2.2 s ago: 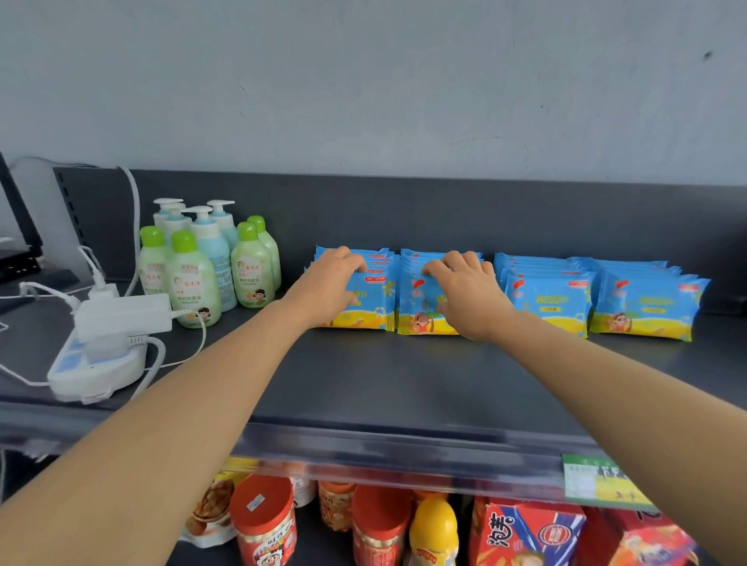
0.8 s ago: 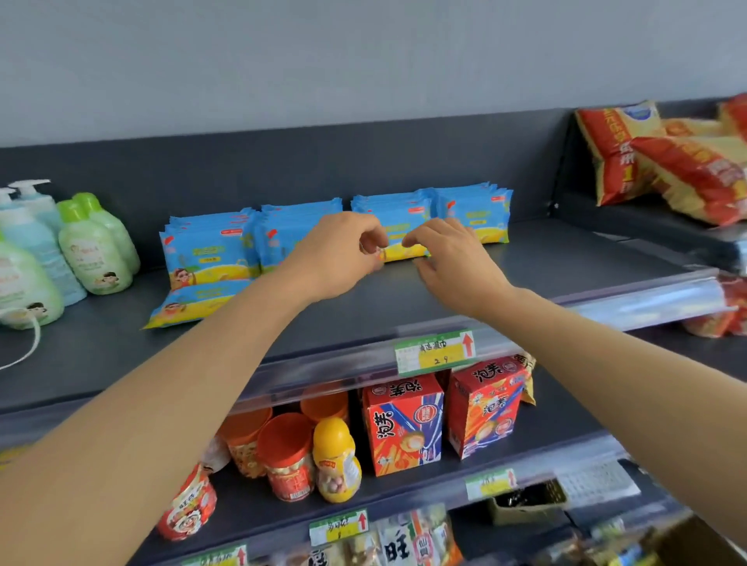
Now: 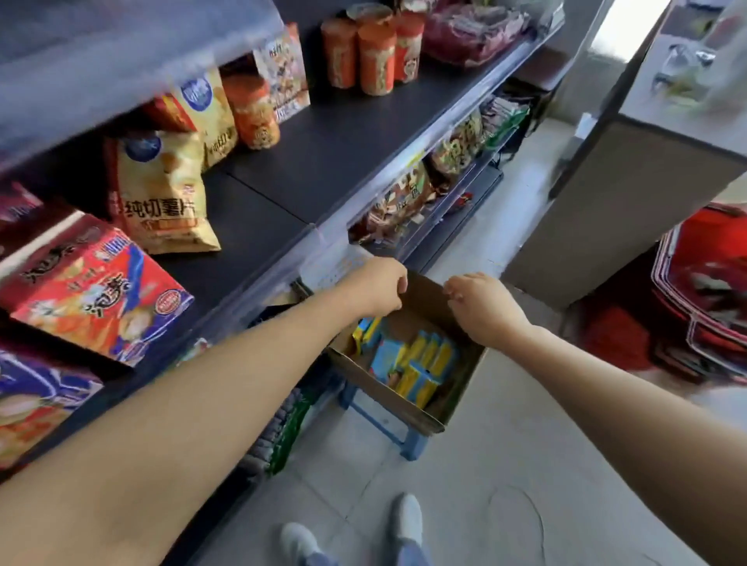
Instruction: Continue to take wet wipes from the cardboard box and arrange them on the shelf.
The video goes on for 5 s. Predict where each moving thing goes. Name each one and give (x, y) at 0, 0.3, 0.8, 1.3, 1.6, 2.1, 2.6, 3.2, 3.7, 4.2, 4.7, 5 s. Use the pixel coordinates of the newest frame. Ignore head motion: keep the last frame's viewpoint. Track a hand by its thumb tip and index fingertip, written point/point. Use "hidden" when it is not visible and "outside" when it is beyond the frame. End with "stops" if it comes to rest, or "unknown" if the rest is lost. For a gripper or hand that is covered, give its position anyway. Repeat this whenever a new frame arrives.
blue and yellow wet wipes pack: (371, 331) (371, 331) (380, 318) (398, 313) (408, 265) (386, 149) outside hidden hidden outside outside outside
blue and yellow wet wipes pack: (416, 384) (416, 384) (414, 388) (422, 360) (437, 320) (466, 242) outside outside outside outside outside outside
left hand: (396, 300)/(401, 293) (373, 323)/(377, 322) (376, 331)/(371, 324) (389, 315)/(381, 316) (396, 268)/(385, 272) (365, 156)/(350, 181) outside unknown
right hand: (456, 296)/(450, 295) (445, 332)/(434, 326) (423, 378)/(423, 369) (436, 343)/(429, 339) (458, 299)/(443, 301) (481, 205)/(487, 221) outside outside outside outside outside outside

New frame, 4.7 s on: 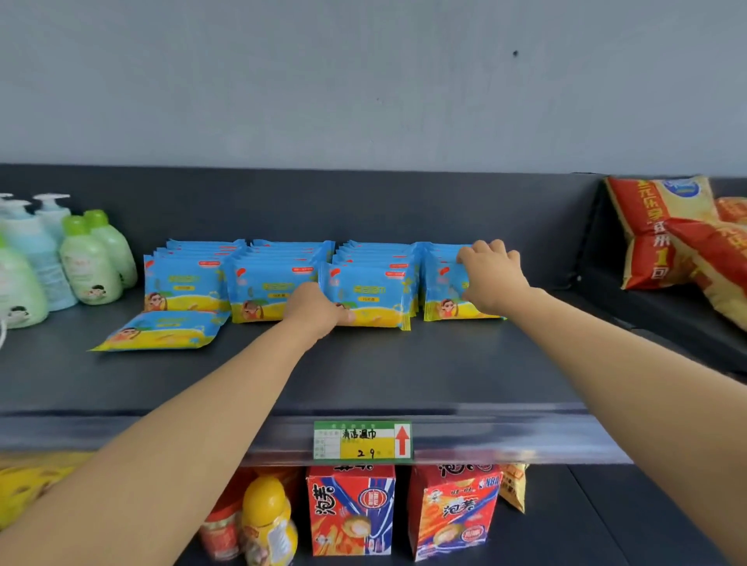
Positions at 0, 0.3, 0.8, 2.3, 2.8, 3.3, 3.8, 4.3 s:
blue and yellow wet wipes pack: (366, 295) (374, 292) (384, 290) (375, 291) stops
left hand: (356, 312)/(334, 305) (362, 306)/(335, 308) (370, 309)/(344, 297) (370, 294)/(354, 299) (671, 539)/(645, 515) outside outside outside
right hand: (470, 283)/(465, 257) (471, 280)/(464, 251) (475, 289)/(466, 260) (449, 286)/(437, 266) (709, 527)/(701, 493) outside outside outside

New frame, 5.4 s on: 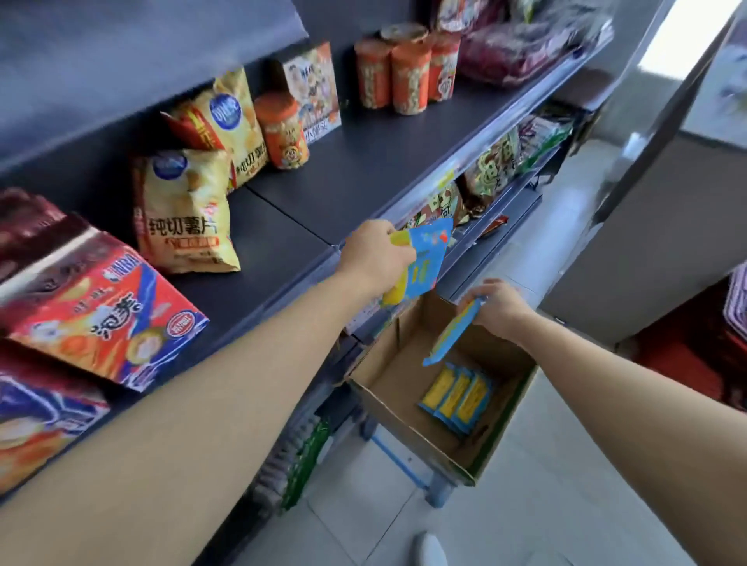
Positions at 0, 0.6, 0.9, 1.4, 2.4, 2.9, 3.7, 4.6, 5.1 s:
blue and yellow wet wipes pack: (418, 260) (238, 49) outside outside hidden outside outside outside outside
blue and yellow wet wipes pack: (454, 330) (349, 221) outside hidden outside outside outside stops
left hand: (408, 251)/(397, 255) outside outside unknown
right hand: (473, 318)/(455, 314) (393, 197)/(396, 195) outside unknown

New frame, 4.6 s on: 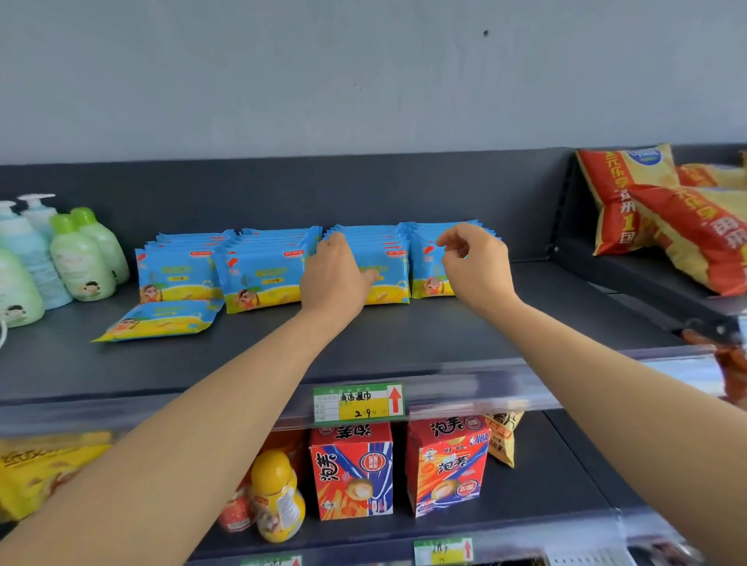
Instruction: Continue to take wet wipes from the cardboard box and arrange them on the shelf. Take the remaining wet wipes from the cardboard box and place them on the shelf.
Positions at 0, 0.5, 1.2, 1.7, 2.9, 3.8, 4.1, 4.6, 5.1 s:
blue and yellow wet wipes pack: outside outside outside outside outside (646, 394) (346, 278) (162, 255) (135, 301)
blue and yellow wet wipes pack: outside outside outside outside outside outside (461, 284) (303, 274) (266, 283)
left hand: (373, 269)/(343, 252) (614, 446)/(596, 436) outside outside outside (621, 377)/(628, 335) (335, 257)/(339, 236) (147, 246)/(157, 226) (127, 289)/(141, 274)
right hand: (461, 252)/(439, 245) (670, 428)/(638, 401) outside outside outside outside (457, 291)/(466, 239) (290, 274)/(289, 241) (272, 266)/(266, 246)

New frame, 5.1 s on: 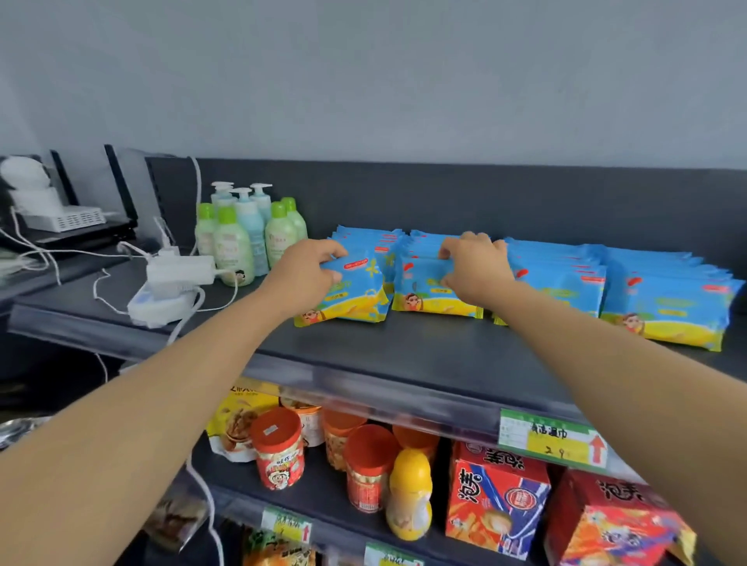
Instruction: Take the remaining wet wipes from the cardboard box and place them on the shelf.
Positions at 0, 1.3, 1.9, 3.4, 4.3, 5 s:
blue and yellow wet wipes pack: (362, 312) (335, 304) (365, 262) (370, 278) hidden hidden
blue and yellow wet wipes pack: (342, 286) (292, 275) (305, 273) (295, 280) (353, 272) (355, 272)
left hand: (337, 274)/(347, 262) (298, 255)/(311, 250) (305, 259)/(321, 251) (298, 262)/(315, 253) (351, 268)/(369, 246) (356, 273)/(369, 237)
right hand: (450, 272)/(445, 251) (348, 310)/(374, 303) (383, 243)/(372, 242) (365, 260)/(366, 246) (411, 210)/(395, 210) (411, 224)/(395, 224)

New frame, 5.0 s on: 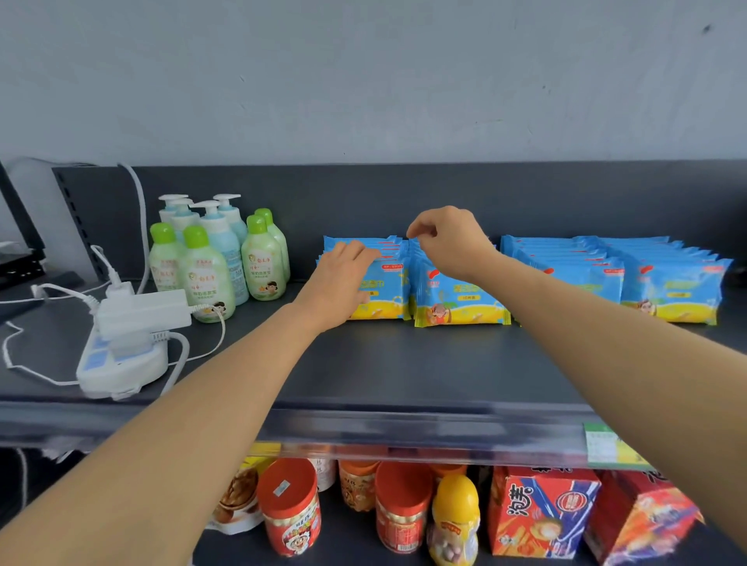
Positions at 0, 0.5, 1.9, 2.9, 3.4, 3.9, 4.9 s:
blue and yellow wet wipes pack: hidden hidden outside outside outside outside (362, 292)
left hand: (369, 291)/(378, 248) (379, 272)/(381, 237) outside outside outside outside (316, 303)/(319, 303)
right hand: (433, 231)/(410, 231) (442, 232)/(421, 232) outside outside outside outside (396, 317)/(410, 298)

